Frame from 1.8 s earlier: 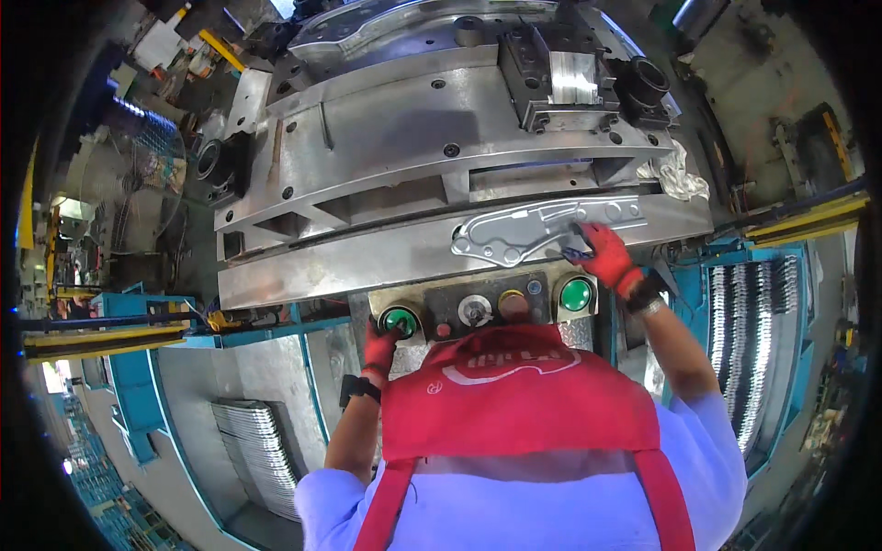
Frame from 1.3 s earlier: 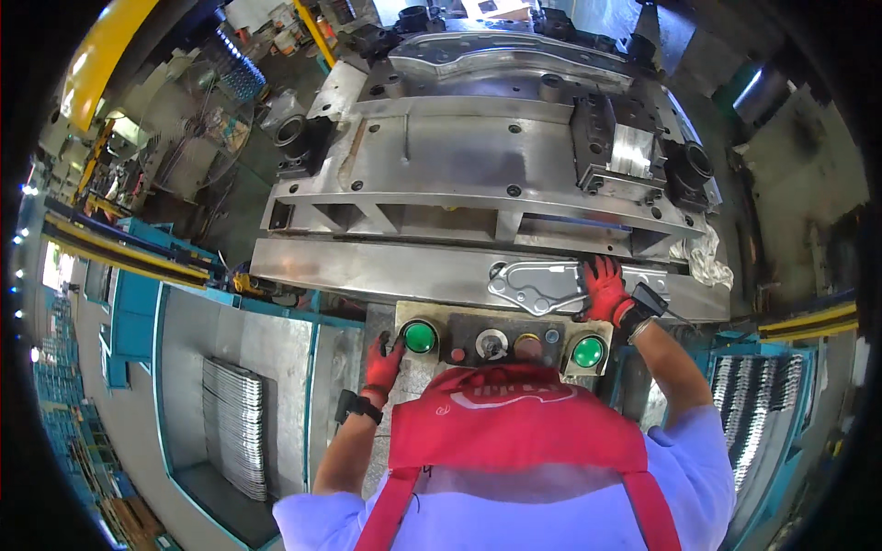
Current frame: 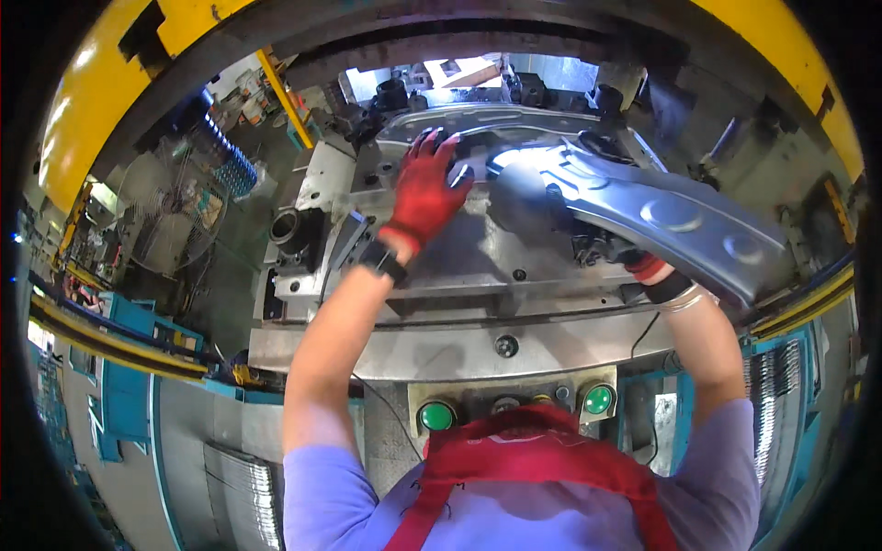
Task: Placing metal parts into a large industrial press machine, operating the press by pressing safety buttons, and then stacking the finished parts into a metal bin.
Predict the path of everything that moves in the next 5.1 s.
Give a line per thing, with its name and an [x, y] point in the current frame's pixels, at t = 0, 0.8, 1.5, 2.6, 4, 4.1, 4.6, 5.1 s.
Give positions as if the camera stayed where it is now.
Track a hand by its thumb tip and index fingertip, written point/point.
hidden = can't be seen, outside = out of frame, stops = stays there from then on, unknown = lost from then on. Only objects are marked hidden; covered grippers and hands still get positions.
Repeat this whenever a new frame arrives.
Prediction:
stamped metal bracket: [489, 124] [453, 131] [402, 357] [409, 356] stops
stamped metal bracket: [634, 209] [601, 256] [646, 274] [457, 127] [482, 131] stops
left hand: [465, 176]/[456, 135] [453, 168]/[443, 103] [394, 384]/[384, 335] [416, 372]/[404, 343] [440, 404]/[420, 401] [441, 404]/[421, 400] [442, 402]/[423, 398] [435, 285]/[433, 264]
right hand: [587, 177]/[550, 180] [615, 349]/[595, 321] [665, 375]/[660, 315] [498, 145]/[486, 102] [541, 330]/[547, 307] [540, 331]/[547, 308] [552, 339]/[562, 315] [594, 396]/[608, 380]

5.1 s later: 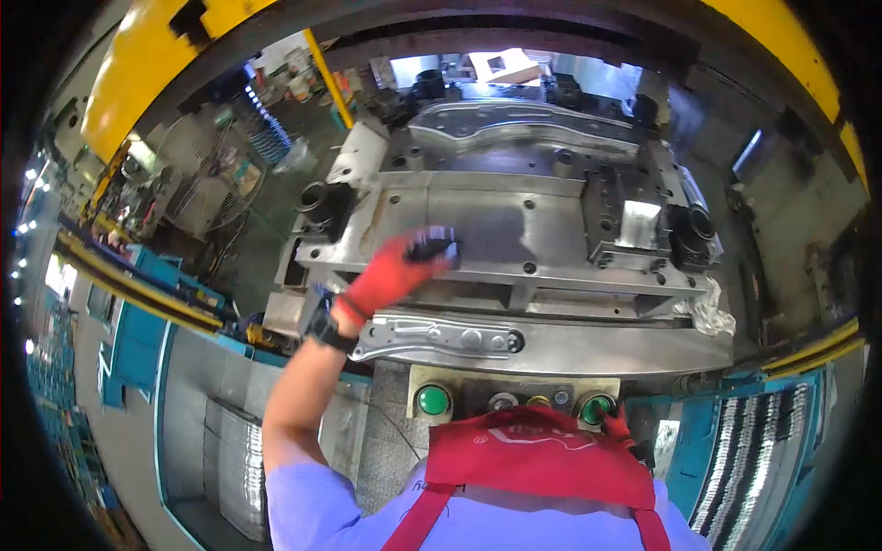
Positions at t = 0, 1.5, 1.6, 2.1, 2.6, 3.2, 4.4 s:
stamped metal bracket: [521, 127] [429, 291] [402, 329] [428, 335] [449, 347] stops
left hand: [449, 268]/[451, 248] [386, 323]/[385, 242] [375, 361]/[376, 299] [405, 356]/[406, 310] [450, 357]/[450, 324] [543, 458]/[563, 440] [751, 464]/[758, 441]
right hand: [595, 410]/[612, 397] [603, 419]/[619, 406] [601, 424]/[613, 401] [612, 449]/[621, 442] [590, 476]/[596, 480] [525, 540]/[519, 545] [638, 544]/[632, 544]

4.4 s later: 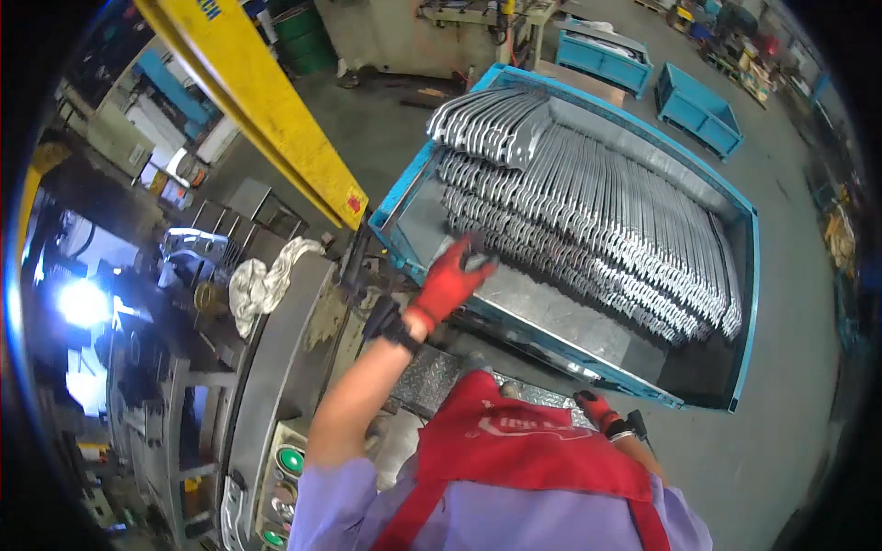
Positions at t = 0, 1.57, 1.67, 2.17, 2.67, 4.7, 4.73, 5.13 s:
bunch of stamped metal blanks: [513, 127] [525, 217] [515, 235] [505, 289] [350, 393] [249, 396] stops
bunch of stamped metal blanks: [469, 116] [469, 116] [469, 116] [469, 116] [469, 116] [481, 118] [481, 118] [499, 122]
left hand: [494, 266]/[473, 235] [497, 284]/[461, 223] [492, 310]/[450, 251] [481, 400]/[442, 333] [375, 481]/[343, 462] [470, 162]/[426, 125] [472, 151]/[427, 115] [506, 143]/[473, 108]
right hand: [576, 394]/[575, 397] [554, 236]/[542, 220] [555, 217]/[533, 209] [541, 255]/[525, 241] [381, 367]/[362, 373] [544, 329]/[523, 333] [547, 330]/[526, 334] [548, 353]/[534, 348]

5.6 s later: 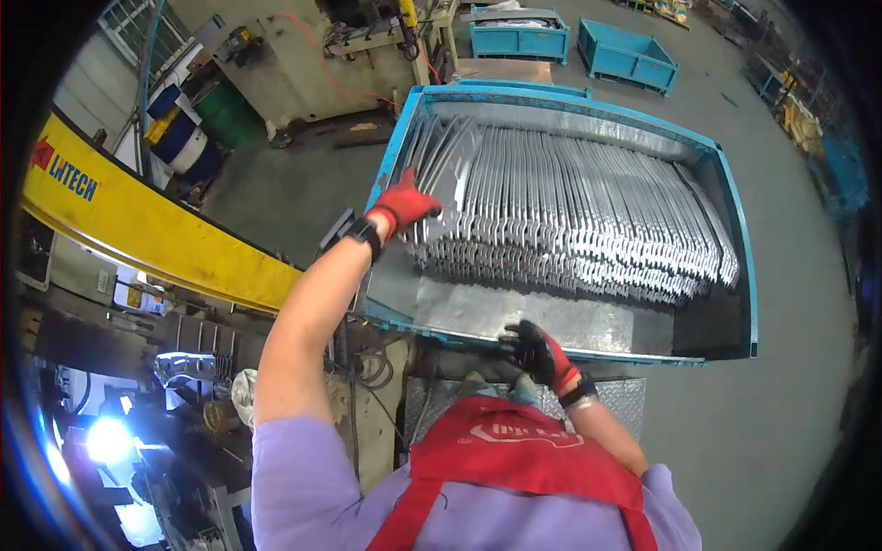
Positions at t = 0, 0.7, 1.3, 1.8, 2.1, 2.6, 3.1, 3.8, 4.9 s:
bunch of stamped metal blanks: [441, 179] [414, 274] [419, 356] [367, 513] outside [280, 528] [277, 537] [278, 545] [278, 545]
stamped metal bracket: hidden hidden hidden hidden hidden hidden hidden outside [180, 539]
left hand: [439, 205]/[409, 170] [391, 360]/[376, 320] [422, 470]/[357, 456] outside outside outside outside outside outside
right hand: [531, 324]/[509, 325] [450, 227]/[438, 214] [451, 320]/[444, 298] [380, 451]/[367, 458] [318, 517]/[312, 516] [273, 494]/[287, 503] [302, 516]/[254, 501] outside [179, 506]/[153, 495]

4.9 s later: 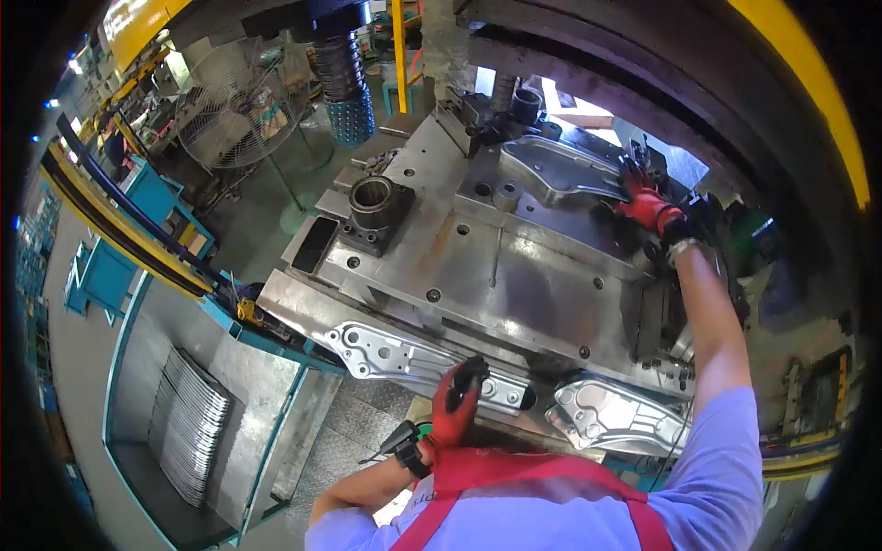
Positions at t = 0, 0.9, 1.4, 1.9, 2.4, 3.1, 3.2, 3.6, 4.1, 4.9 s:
stamped metal bracket: [572, 172] hidden hidden hidden hidden [627, 205] [627, 205] [623, 193] [630, 181] [423, 365]
stamped metal bracket: hidden hidden hidden hidden [618, 404] [659, 364] [677, 376] [702, 339] [637, 363] [687, 387]
left hand: [472, 387]/[471, 362] [427, 434]/[406, 414] [428, 431]/[406, 412] [428, 431]/[403, 409] [428, 433]/[410, 411] [453, 374]/[448, 336] [503, 326]/[510, 281] [607, 218]/[613, 169] [618, 204]/[632, 152] [411, 385]/[425, 333]
right hand: [614, 209]/[624, 163] [579, 479]/[583, 470] [575, 471]/[585, 460] [577, 469]/[588, 459] [645, 435]/[670, 401] [656, 431]/[663, 387] [680, 414]/[672, 377] [671, 367]/[663, 341] [640, 408]/[627, 396] [662, 482]/[680, 432]

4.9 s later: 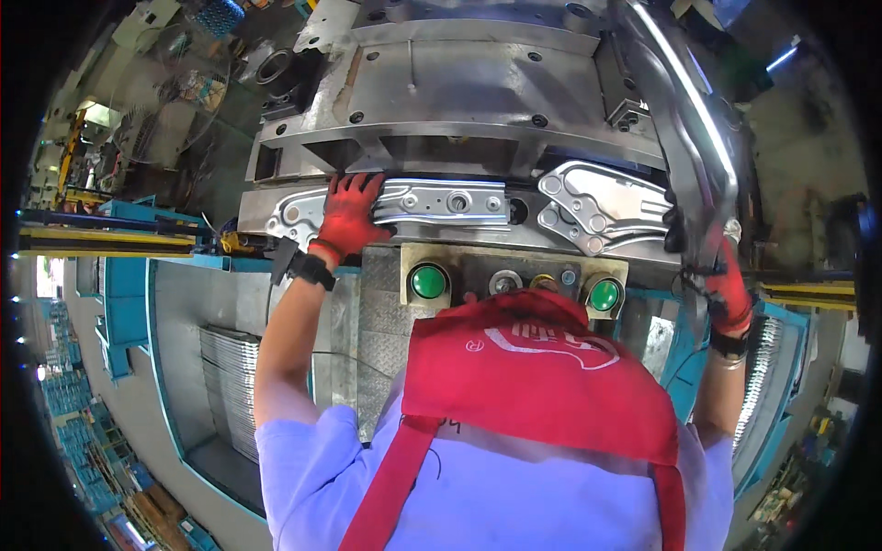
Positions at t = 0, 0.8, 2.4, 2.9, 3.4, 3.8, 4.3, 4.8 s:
stamped metal bracket: [390, 205] [410, 210] stops
stamped metal bracket: [689, 158] outside hidden hidden hidden outside stops
stamped metal bracket: hidden hidden hidden hidden hidden [625, 205] [652, 141] [674, 81]
left hand: [389, 233]/[382, 175] [414, 222]/[395, 182] [436, 290]/[410, 279] [430, 288]/[405, 277] [427, 290]/[408, 276] [420, 292]/[400, 278] [383, 252]/[359, 220] [501, 10]/outside
right hand: [697, 285]/[702, 220] [558, 2]/outside [610, 305]/[613, 295] [604, 295]/[609, 280] [613, 306]/[620, 279] [650, 238]/[660, 182] [671, 227]/[663, 180] [623, 28]/[605, 29]

